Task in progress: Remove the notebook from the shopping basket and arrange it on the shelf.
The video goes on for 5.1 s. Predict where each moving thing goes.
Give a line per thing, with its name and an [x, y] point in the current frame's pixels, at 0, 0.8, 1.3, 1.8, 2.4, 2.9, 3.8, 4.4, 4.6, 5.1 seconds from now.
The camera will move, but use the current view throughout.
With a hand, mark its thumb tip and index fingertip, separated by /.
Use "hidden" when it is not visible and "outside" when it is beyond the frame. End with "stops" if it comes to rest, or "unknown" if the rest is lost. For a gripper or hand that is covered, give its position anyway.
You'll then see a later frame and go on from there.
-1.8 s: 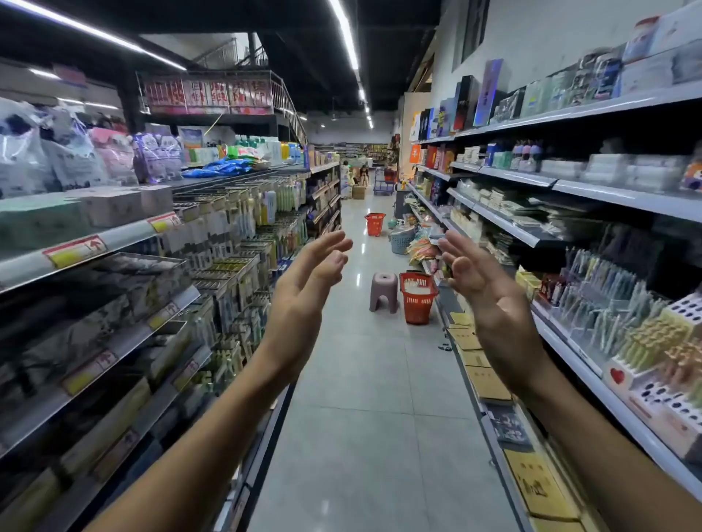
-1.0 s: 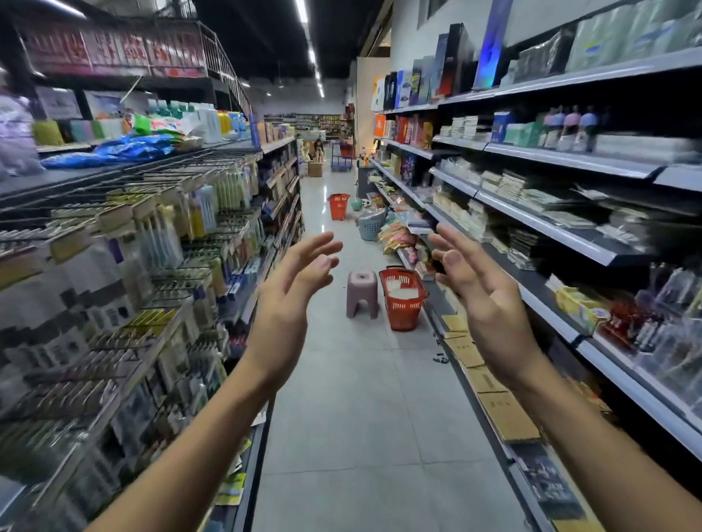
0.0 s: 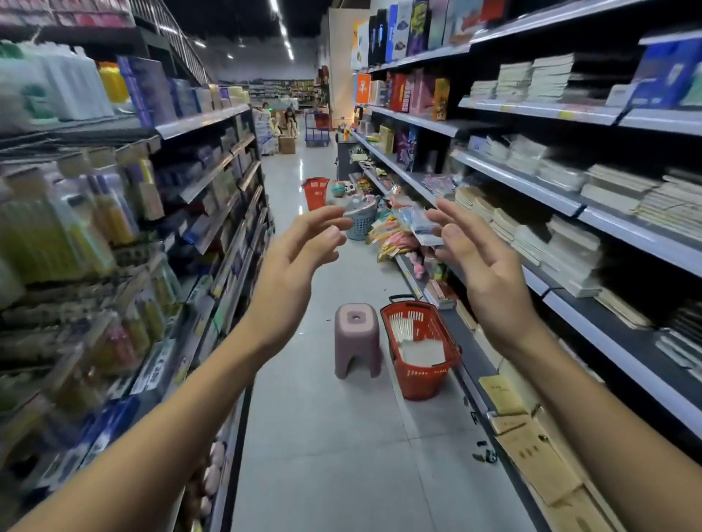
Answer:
left hand: [334, 228]/[348, 209] [416, 172]/[422, 173] [459, 201]/[466, 205] [436, 251]/[442, 255] [417, 289]/[423, 292] [415, 296]/[422, 299] [413, 310]/[420, 313] [409, 311]/[415, 314] [411, 319]/[417, 320] [427, 328]/[429, 328]
right hand: [445, 227]/[434, 200] [447, 179]/[448, 174] [469, 206]/[475, 207] [442, 255]/[449, 255] [426, 310]/[430, 315] [411, 323]/[421, 339] [414, 335]/[426, 344] [414, 335]/[424, 345] [415, 338]/[425, 346] [423, 320]/[426, 327]

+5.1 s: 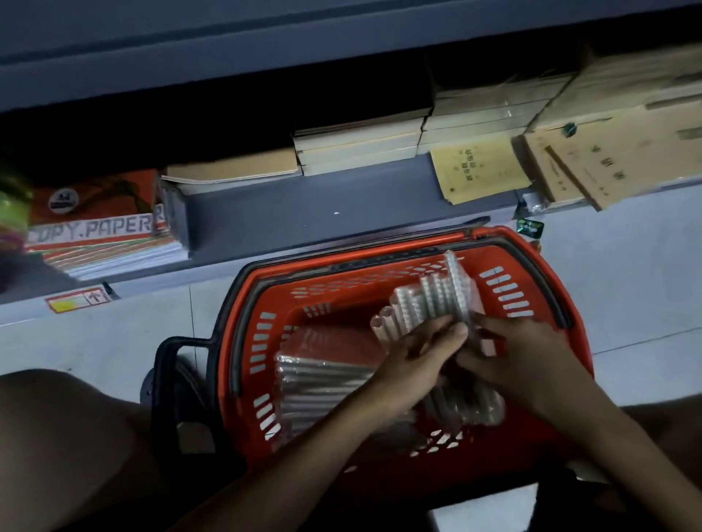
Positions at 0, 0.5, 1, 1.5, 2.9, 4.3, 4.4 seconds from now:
white spiral notebook in plastic wrap: [469, 324] [477, 335] [486, 309] [498, 209] outside outside outside
left hand: [468, 329]/[474, 325] [432, 346]/[446, 325] [415, 433]/[433, 329] [420, 352]/[414, 209] outside [469, 347]/[463, 316] [493, 358]/[482, 315]
right hand: [449, 350]/[450, 333] [507, 348]/[520, 324] [611, 407]/[594, 342] [650, 298]/[648, 224] outside [483, 326]/[497, 355] [494, 310]/[512, 347]

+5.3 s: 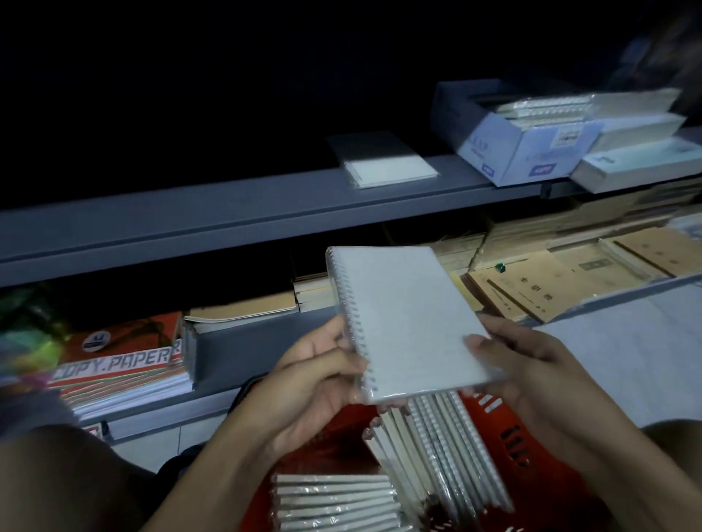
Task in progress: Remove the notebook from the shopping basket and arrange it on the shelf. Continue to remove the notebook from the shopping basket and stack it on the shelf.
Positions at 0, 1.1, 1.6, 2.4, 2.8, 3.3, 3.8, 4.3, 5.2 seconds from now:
white spiral notebook in plastic wrap: [410, 320] [390, 152] [380, 157] [382, 155] [382, 155] [382, 155] [382, 155] [382, 155] hidden
white spiral notebook in plastic wrap: hidden hidden hidden [473, 425] [475, 431] [488, 379] [383, 312] [385, 272] [389, 167]
left hand: [372, 361]/[392, 309] [378, 170]/[356, 145] [367, 175]/[357, 161] [419, 324]/[404, 292] [442, 420]/[431, 396] [500, 399]/[483, 366] [338, 364]/[367, 319] [333, 318]/[334, 267] [368, 188]/[341, 168]
right hand: [472, 340]/[454, 327] [436, 144]/[431, 143] [428, 179]/[432, 165] [434, 337]/[430, 329] [457, 429]/[473, 446] [477, 358]/[489, 391] [437, 324]/[427, 308] [440, 292]/[423, 279] [435, 188]/[444, 180]

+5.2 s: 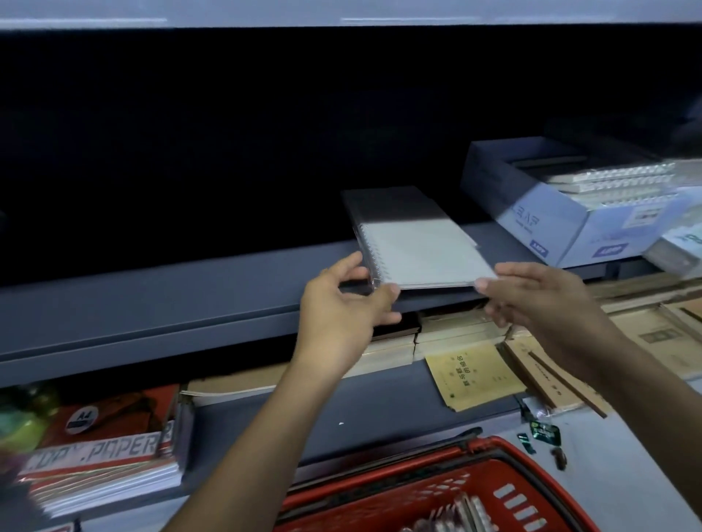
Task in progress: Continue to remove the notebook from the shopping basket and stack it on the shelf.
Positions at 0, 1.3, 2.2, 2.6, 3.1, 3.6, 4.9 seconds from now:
white spiral notebook in plastic wrap: [417, 241] [404, 207] [404, 207] [404, 207] [404, 207] [404, 207] hidden
white spiral notebook in plastic wrap: hidden outside outside [431, 496] [466, 382] [442, 301] [409, 212]
left hand: [393, 282]/[360, 251] outside/[439, 511] outside outside/[397, 491] [372, 470]/[365, 375] [395, 372]/[366, 287] [377, 237]/[368, 216]
right hand: [479, 281]/[488, 266] outside outside outside/[557, 499] [595, 460]/[536, 439] [552, 371]/[516, 336] [470, 234]/[492, 214]

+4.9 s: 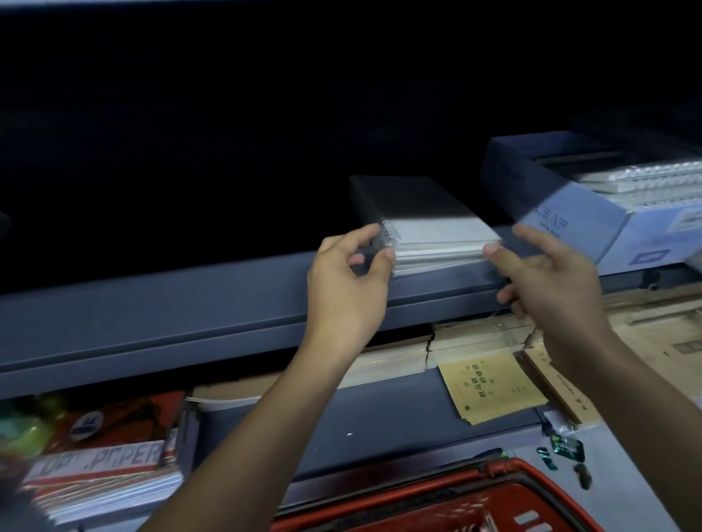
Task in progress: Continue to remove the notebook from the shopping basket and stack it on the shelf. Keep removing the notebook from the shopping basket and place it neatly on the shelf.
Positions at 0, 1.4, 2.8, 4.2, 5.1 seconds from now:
white spiral notebook in plastic wrap: hidden outside [462, 391] [419, 223] [422, 201]
left hand: [387, 244]/[378, 220] outside outside/[349, 418] [390, 260]/[370, 233] [405, 328]/[374, 283]
right hand: [491, 239]/[515, 217] outside outside/[556, 482] [489, 256]/[498, 240] [522, 320]/[526, 288]

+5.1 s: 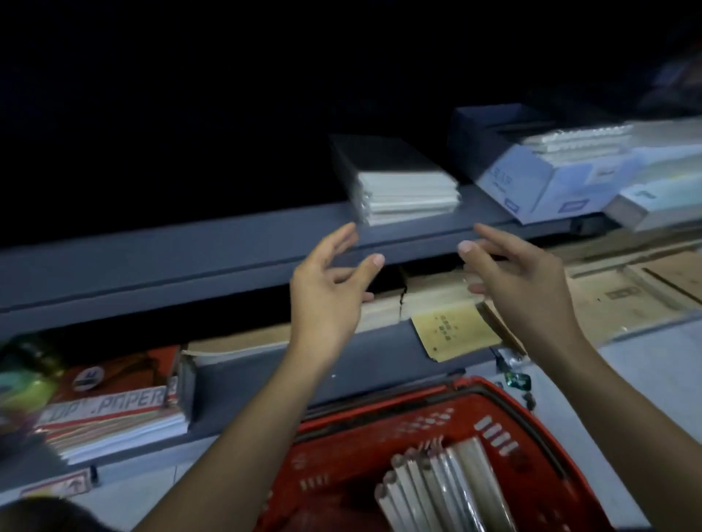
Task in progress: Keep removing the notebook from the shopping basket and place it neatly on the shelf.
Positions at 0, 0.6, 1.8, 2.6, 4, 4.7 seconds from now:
white spiral notebook in plastic wrap: [485, 483] [500, 510] [539, 479] [422, 350] [397, 171] [388, 151]
left hand: [379, 254]/[353, 222] [446, 464]/[428, 429] [440, 451]/[448, 432] [353, 377]/[344, 320] [375, 191]/[352, 167] [379, 174]/[353, 154]
right hand: [467, 242]/[472, 221] [490, 487]/[502, 500] [556, 454]/[535, 452] [504, 372]/[499, 324] [466, 159]/[457, 164] [441, 174]/[448, 160]

